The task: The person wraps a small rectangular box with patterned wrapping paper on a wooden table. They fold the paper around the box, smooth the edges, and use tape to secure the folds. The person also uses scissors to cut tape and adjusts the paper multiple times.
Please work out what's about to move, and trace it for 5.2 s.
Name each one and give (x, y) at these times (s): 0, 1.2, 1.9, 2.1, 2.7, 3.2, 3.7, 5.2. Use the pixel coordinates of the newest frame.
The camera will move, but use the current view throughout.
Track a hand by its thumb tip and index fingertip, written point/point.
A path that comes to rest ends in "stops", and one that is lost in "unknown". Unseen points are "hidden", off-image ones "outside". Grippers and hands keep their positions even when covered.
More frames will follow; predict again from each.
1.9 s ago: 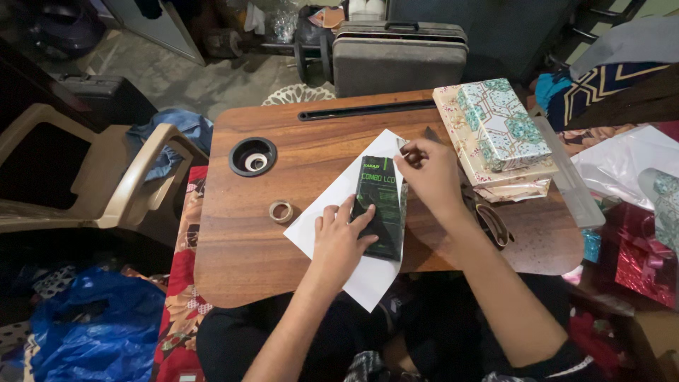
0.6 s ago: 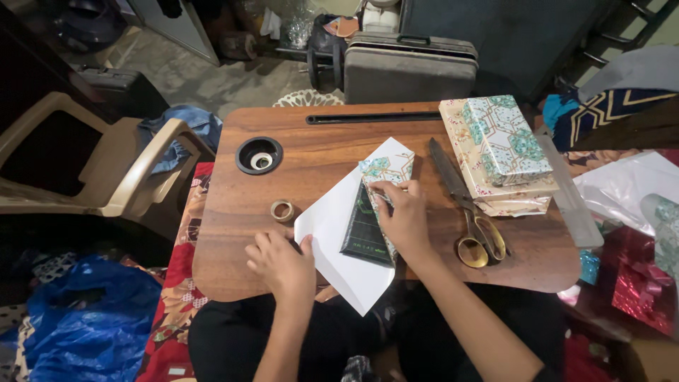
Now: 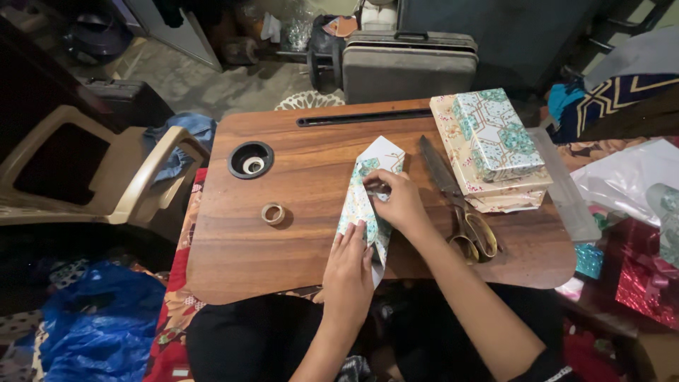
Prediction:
teal and white patterned wrapping paper sheet: (365, 210) (345, 222) (348, 221) (339, 223) (334, 222) (336, 221) (327, 223) (368, 214)
left hand: (368, 249)/(360, 223) (311, 227)/(316, 231) (321, 233)/(327, 238) (297, 231)/(299, 231) (375, 219)/(345, 209) (374, 223)/(342, 211) (304, 235)/(262, 230) (364, 253)/(364, 226)
right hand: (371, 195)/(367, 181) (365, 201)/(351, 179) (368, 198)/(369, 172) (365, 201)/(364, 179) (366, 202)/(353, 179) (369, 209)/(351, 178) (367, 204)/(346, 173) (369, 208)/(365, 166)

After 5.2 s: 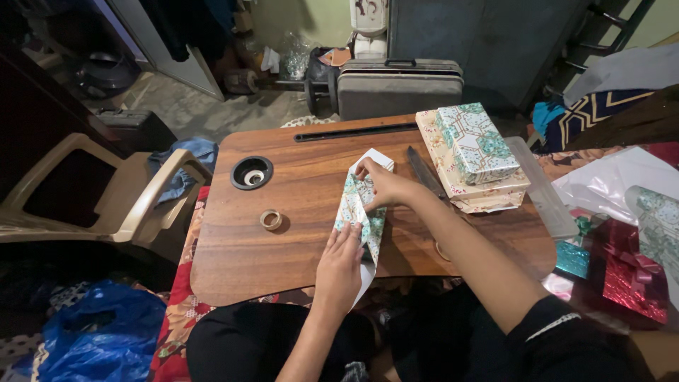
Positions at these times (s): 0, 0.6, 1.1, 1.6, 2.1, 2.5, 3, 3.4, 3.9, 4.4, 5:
left hand: (359, 248)/(358, 223) (385, 280)/(370, 239) (387, 288)/(371, 240) (367, 286)/(368, 264) (358, 298)/(358, 251) (337, 286)/(361, 262) (366, 270)/(365, 260) (365, 262)/(365, 252) (337, 303)/(360, 264) (356, 291)/(356, 289) (373, 262)/(365, 257)
right hand: (363, 212)/(359, 173) (357, 205)/(357, 173) (370, 219)/(360, 207) (364, 224)/(361, 212) (370, 244)/(366, 211) (369, 251)/(361, 208) (370, 248)/(361, 201) (372, 254)/(361, 199) (373, 252)/(362, 199) (374, 257)/(362, 203) (375, 260)/(364, 204)

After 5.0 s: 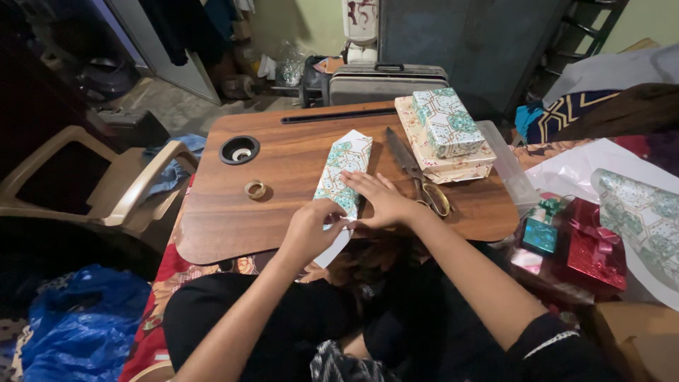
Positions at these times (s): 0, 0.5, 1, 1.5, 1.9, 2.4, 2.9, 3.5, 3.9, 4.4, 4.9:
left hand: (347, 221)/(340, 217) (352, 226)/(340, 216) (355, 227)/(340, 219) (357, 223)/(351, 222) (350, 226)/(351, 223) (365, 217)/(351, 215) (357, 213)/(349, 215) (356, 226)/(358, 218) (355, 224)/(357, 211) (376, 243)/(356, 215) (352, 192)/(338, 169)
right hand: (352, 229)/(343, 177) (358, 243)/(345, 178) (353, 220)/(343, 179) (354, 200)/(343, 178) (355, 196)/(342, 180) (355, 191)/(343, 185) (352, 189)/(344, 181) (354, 190)/(344, 182) (354, 189)/(344, 181) (349, 210)/(341, 179) (355, 209)/(344, 174)

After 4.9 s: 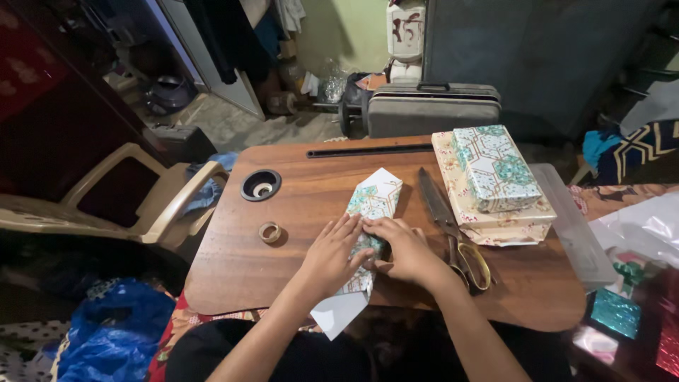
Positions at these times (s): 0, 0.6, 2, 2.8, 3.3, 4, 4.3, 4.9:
teal and white patterned wrapping paper sheet: (363, 245) (354, 255) (357, 250) (359, 245) (359, 243) (362, 244) (359, 246) (344, 247)
left hand: (371, 252)/(359, 221) (364, 204)/(359, 205) (360, 198)/(362, 191) (352, 168)/(358, 164) (399, 180)/(405, 189) (365, 297)/(352, 250) (369, 313)/(351, 253) (313, 343)/(329, 265)
right hand: (375, 269)/(365, 227) (370, 273)/(374, 228) (373, 275)/(369, 214) (375, 272)/(373, 226) (374, 270)/(371, 217) (371, 276)/(366, 209) (365, 276)/(361, 209) (368, 285)/(352, 267)

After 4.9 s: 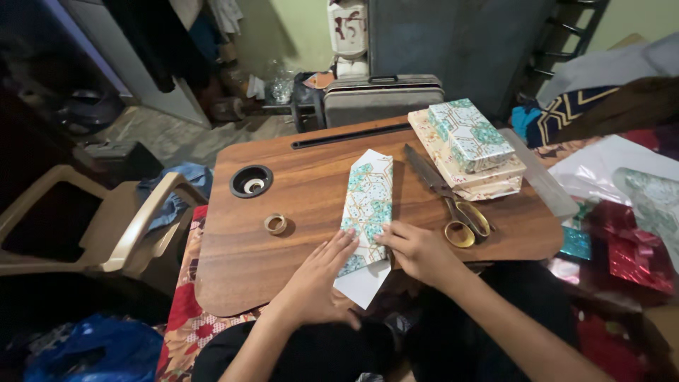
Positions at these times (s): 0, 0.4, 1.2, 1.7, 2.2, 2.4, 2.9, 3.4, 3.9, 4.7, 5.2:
teal and white patterned wrapping paper sheet: (366, 221) (367, 217) (368, 208) (369, 207) (368, 204) (367, 205) (366, 216) (368, 218) (366, 221) (366, 220) (376, 213)
left hand: (356, 315)/(356, 240) (338, 281)/(356, 253) (351, 242)/(353, 240) (364, 235)/(353, 226) (342, 246)/(335, 241) (336, 245)/(336, 240) (331, 251)/(333, 245) (333, 263)/(341, 257) (335, 275)/(345, 267) (365, 296)/(366, 290) (379, 285)/(372, 287)
right hand: (394, 252)/(376, 238) (380, 301)/(375, 244) (383, 258)/(385, 252) (380, 244)/(390, 242) (383, 242)/(389, 231) (384, 244)/(387, 238) (377, 271)/(369, 236) (371, 271)/(369, 237) (375, 271)/(369, 238) (379, 274)/(371, 239) (385, 257)/(379, 239)

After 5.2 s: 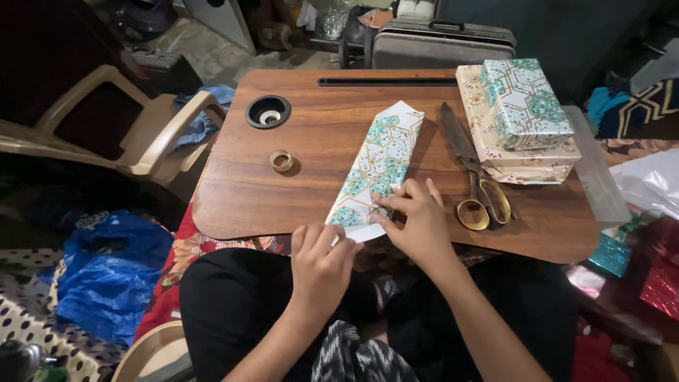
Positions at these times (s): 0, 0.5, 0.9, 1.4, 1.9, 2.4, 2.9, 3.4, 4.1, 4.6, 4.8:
left hand: (358, 245)/(351, 245) (356, 217)/(346, 220) (360, 242)/(349, 241) (360, 228)/(348, 232) (383, 247)/(389, 227) (378, 242)/(384, 229) (385, 246)/(385, 235) (386, 229)/(384, 225) (384, 239)/(385, 226) (384, 226)/(378, 230) (382, 223)/(375, 228)
right hand: (376, 220)/(375, 200) (382, 210)/(380, 204) (390, 216)/(376, 201) (386, 223)/(378, 203) (388, 227)/(377, 201) (391, 219)/(376, 203) stops

